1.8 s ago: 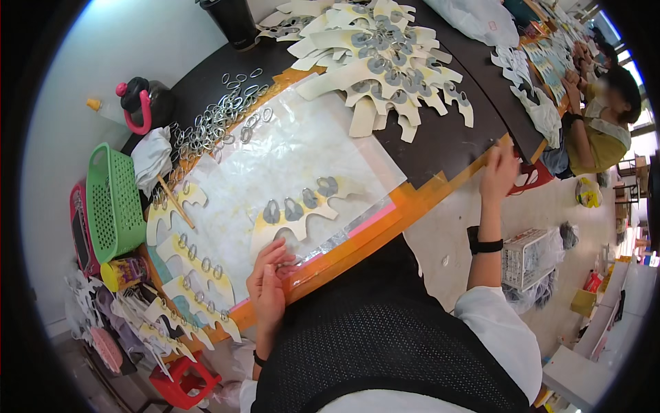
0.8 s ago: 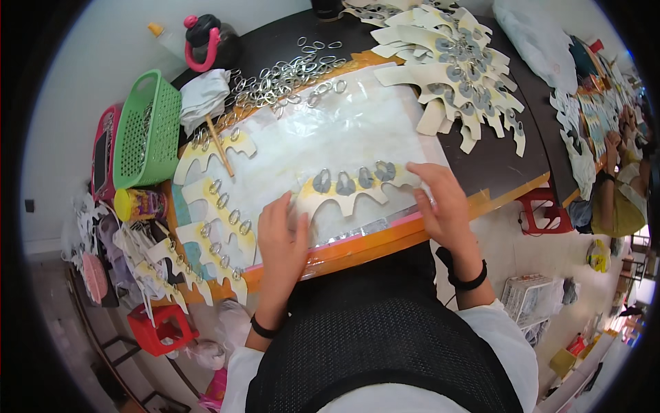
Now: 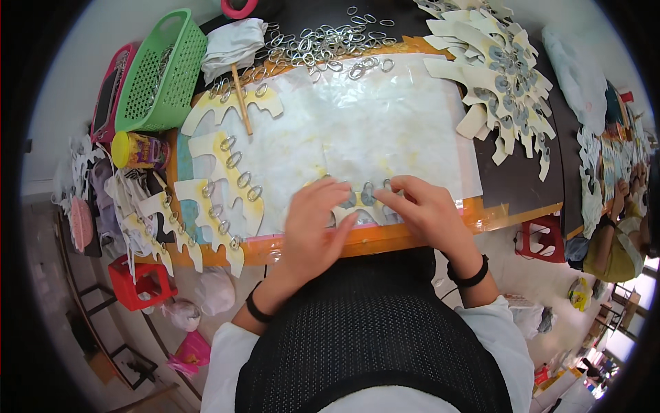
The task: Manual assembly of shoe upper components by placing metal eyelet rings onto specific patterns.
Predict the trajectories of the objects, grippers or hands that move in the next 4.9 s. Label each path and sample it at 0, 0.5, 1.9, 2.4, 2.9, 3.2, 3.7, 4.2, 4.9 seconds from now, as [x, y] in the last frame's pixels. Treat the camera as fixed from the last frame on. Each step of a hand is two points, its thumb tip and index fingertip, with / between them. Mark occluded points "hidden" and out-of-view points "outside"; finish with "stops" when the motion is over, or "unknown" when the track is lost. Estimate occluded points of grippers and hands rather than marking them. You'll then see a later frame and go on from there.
cream shoe upper piece with grey tabs and metal rings: [357, 202] [369, 204] [365, 208] [367, 207] [364, 209] [367, 211] [358, 208] [362, 211] [365, 212]
left hand: [352, 213]/[346, 191] [363, 201]/[364, 182] [351, 219]/[361, 207] [357, 210]/[365, 198] [356, 206]/[346, 180] [360, 203]/[352, 182] [346, 221]/[348, 204] [362, 213]/[358, 181] [359, 212]/[366, 207]
right hand: [402, 205]/[384, 192] [407, 206]/[394, 194] [400, 216]/[389, 196] [394, 211]/[382, 188] [388, 214]/[380, 190] [387, 219]/[376, 197] [387, 224]/[374, 203] [390, 213]/[382, 200] [389, 216]/[383, 200]

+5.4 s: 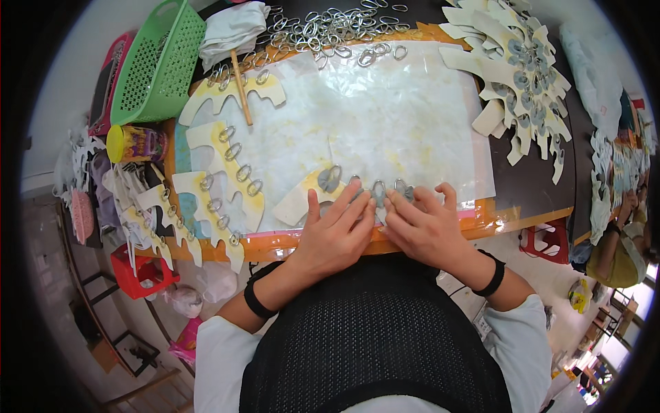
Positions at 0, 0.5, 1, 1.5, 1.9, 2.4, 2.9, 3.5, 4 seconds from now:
cream shoe upper piece with grey tabs and metal rings: [373, 204] [373, 196] [370, 198] [355, 189] [342, 197] [354, 198] [381, 178] [374, 195] [374, 198]
left hand: [367, 220]/[371, 203] [366, 217]/[375, 197] [376, 197]/[376, 229] [341, 183]/[360, 202] [357, 216]/[367, 227] [328, 200]/[316, 181] [344, 192]/[343, 158] [347, 195]/[342, 178] [363, 187]/[360, 161]
right hand: [390, 223]/[396, 209] [395, 194]/[399, 178] [385, 223]/[393, 179] [385, 212]/[389, 218] [374, 240]/[376, 244] [404, 216]/[421, 212] [423, 193]/[426, 180] [396, 199]/[386, 181] [391, 202]/[393, 177]

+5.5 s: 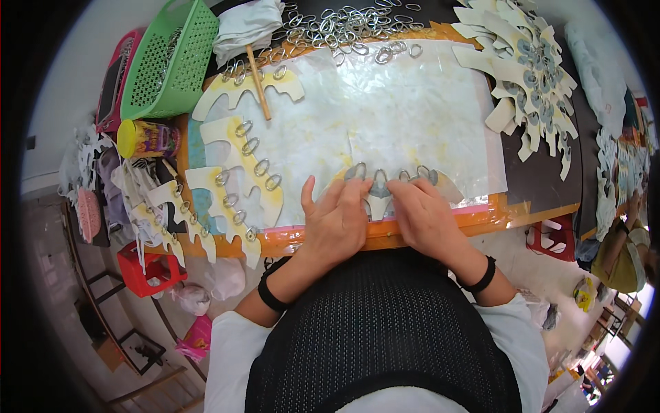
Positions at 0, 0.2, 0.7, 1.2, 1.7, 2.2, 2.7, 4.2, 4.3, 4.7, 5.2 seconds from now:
left hand: [360, 201]/[362, 176] [366, 211]/[372, 187] [369, 216]/[375, 190] [361, 193]/[361, 169] [370, 204]/[375, 180] [372, 212]/[384, 201] [357, 208]/[358, 198] [365, 215]/[357, 189] [365, 216]/[358, 190] [363, 212]/[370, 200] [357, 230]/[366, 211]
right hand: [404, 206]/[392, 184] [402, 212]/[393, 193] [402, 182]/[397, 170] [387, 189]/[388, 180] [392, 202]/[397, 197] [406, 210]/[396, 193] [396, 212]/[386, 191] [387, 218]/[382, 207] [387, 217]/[383, 205] [388, 213]/[387, 199] [392, 228]/[392, 215]

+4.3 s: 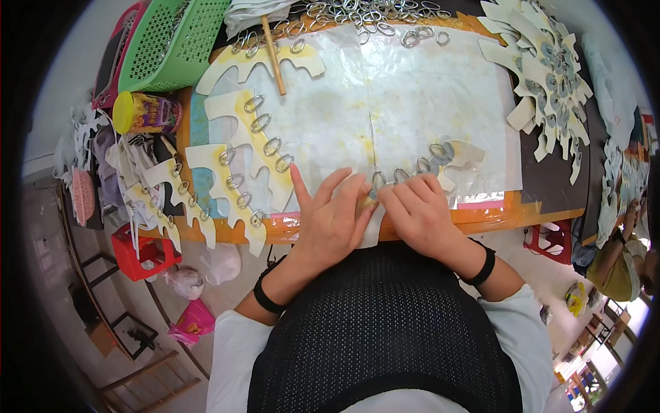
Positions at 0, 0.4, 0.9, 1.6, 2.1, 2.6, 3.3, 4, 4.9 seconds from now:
cream shoe upper piece with grey tabs and metal rings: [396, 185] [393, 185] [395, 189] [388, 192] [383, 230] [385, 218] [541, 73] hidden hidden
cream shoe upper piece with yellow glue and metal rings: [260, 136] [260, 136] [260, 136] [260, 136] [260, 136] [260, 136] [260, 136] [260, 136] [324, 166]
left hand: [369, 203]/[365, 176] [368, 199]/[376, 187] [360, 217]/[371, 198] [366, 215]/[367, 193] [380, 211]/[374, 217] [360, 204]/[359, 205] [303, 191]/[291, 182] [300, 180]/[285, 169] [352, 179]/[340, 162]
right hand: [392, 205]/[389, 193] [394, 202]/[394, 187] [396, 217]/[398, 204] [401, 197]/[401, 185] [396, 226]/[402, 219] [388, 188]/[374, 192] [522, 114]/[524, 95] [322, 178]/[331, 164] [375, 201]/[378, 177]

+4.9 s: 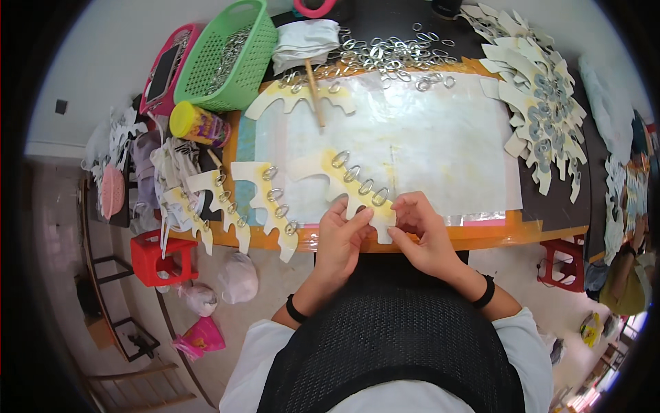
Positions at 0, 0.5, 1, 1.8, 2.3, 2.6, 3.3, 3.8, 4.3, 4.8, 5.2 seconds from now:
cream shoe upper piece with yellow glue and metal rings: [354, 186] [365, 185] [366, 186] [366, 187] [373, 204] [372, 202] [375, 203] [401, 205] [403, 207] [402, 207] [396, 210]
left hand: [374, 207]/[364, 192] [379, 209]/[369, 194] [380, 215]/[368, 191] [384, 221]/[371, 197] [389, 233]/[384, 218] [387, 230]/[381, 213] [393, 237]/[383, 215] [415, 222]/[422, 194] [406, 215]/[411, 191] [408, 219]/[411, 219] [410, 220]/[415, 216]
right hand: [394, 227]/[397, 206] [409, 196]/[407, 184] [401, 203]/[401, 195] [399, 209]/[398, 202] [419, 220]/[417, 209] [410, 225]/[408, 216] [411, 223]/[414, 217] [432, 220]/[432, 207] [420, 216]/[418, 206] [432, 223]/[428, 211] [436, 233]/[432, 222]

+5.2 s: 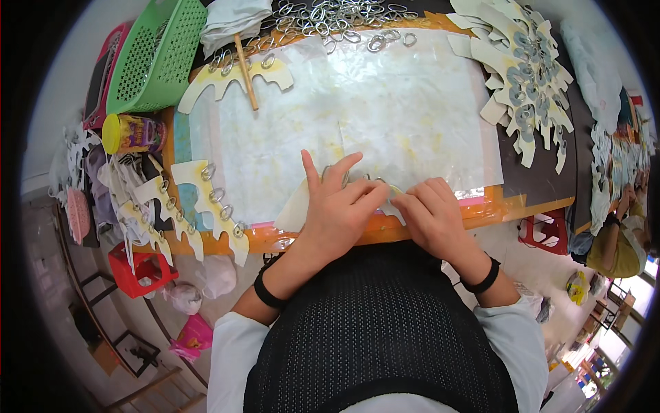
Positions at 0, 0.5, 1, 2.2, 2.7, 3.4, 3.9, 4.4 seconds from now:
left hand: [376, 196]/[382, 192] [379, 203]/[389, 188] [375, 206]/[382, 193] [378, 201]/[386, 191] [382, 201]/[398, 187] [370, 195]/[367, 187] [369, 200]/[372, 186] [374, 212]/[385, 201]
right hand: [407, 208]/[401, 196] [413, 200]/[404, 185] [412, 190]/[409, 172] [414, 213]/[403, 188] [407, 207]/[408, 181] [400, 199]/[385, 175] [398, 207]/[394, 190] [404, 217]/[404, 206]

